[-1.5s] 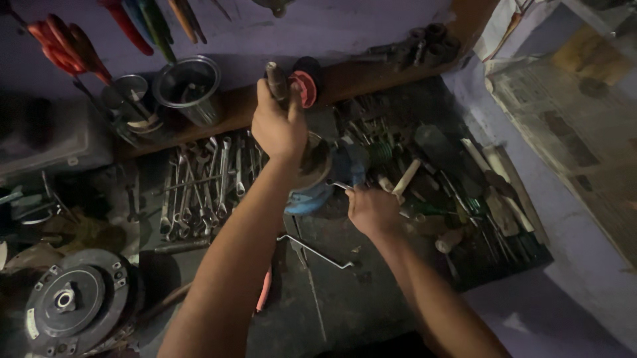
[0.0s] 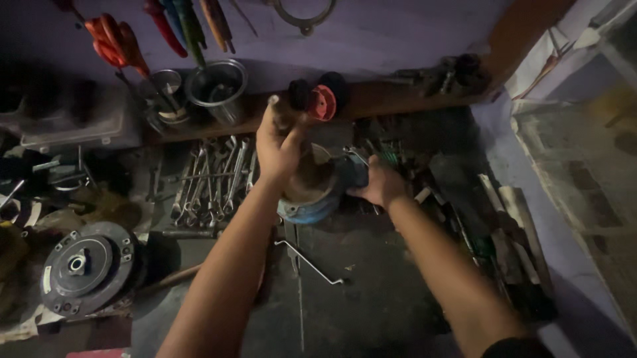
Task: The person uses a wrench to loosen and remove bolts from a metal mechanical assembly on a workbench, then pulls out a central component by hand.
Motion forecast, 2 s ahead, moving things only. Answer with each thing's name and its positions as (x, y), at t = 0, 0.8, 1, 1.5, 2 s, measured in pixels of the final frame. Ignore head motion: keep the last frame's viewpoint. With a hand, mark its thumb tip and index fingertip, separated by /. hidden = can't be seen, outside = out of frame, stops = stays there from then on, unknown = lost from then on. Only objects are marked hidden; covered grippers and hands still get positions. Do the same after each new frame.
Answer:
silver wrench: (361, 160) (309, 213) (309, 213) (311, 258) (359, 123)
right hand: (351, 189)/(371, 158) (312, 213)/(317, 212) (312, 213)/(316, 221) (297, 233)/(292, 240) (328, 133)/(338, 135)

